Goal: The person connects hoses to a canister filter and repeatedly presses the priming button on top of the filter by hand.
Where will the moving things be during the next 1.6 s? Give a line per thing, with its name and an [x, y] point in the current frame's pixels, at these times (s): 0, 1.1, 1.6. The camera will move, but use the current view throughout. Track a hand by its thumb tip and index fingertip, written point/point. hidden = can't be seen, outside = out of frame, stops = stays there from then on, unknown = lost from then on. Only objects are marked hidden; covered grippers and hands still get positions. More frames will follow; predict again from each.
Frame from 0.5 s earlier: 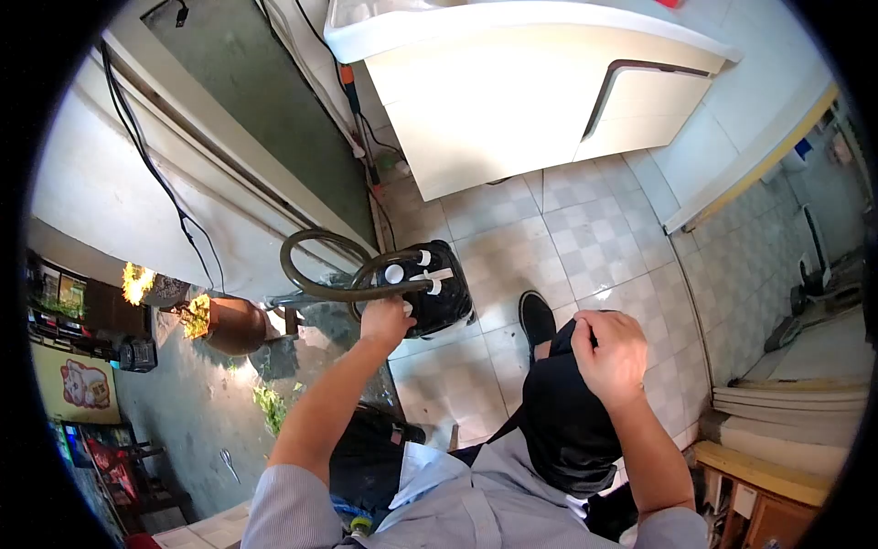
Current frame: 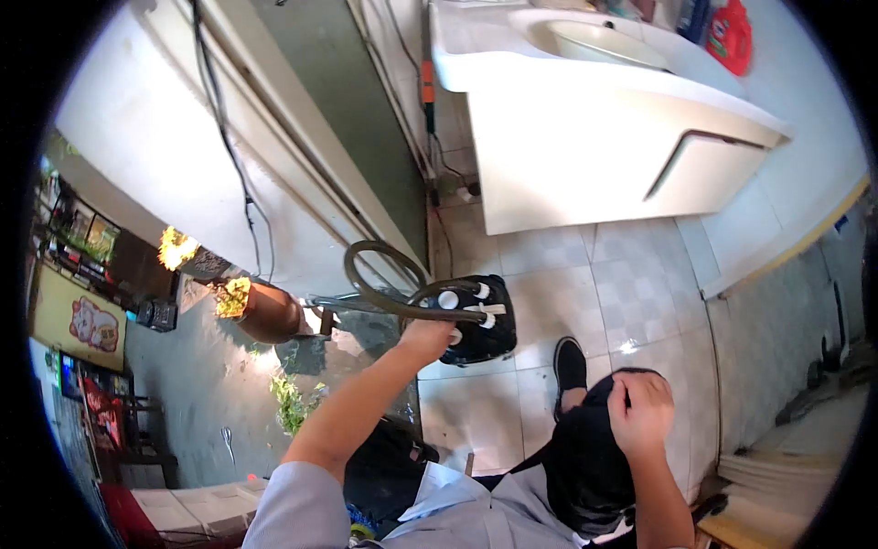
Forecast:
left hand: [452, 336]/[450, 329] [451, 338]/[445, 334] [447, 357]/[446, 345]
right hand: [623, 384]/[624, 381] [589, 394]/[594, 390] [592, 405]/[601, 396]

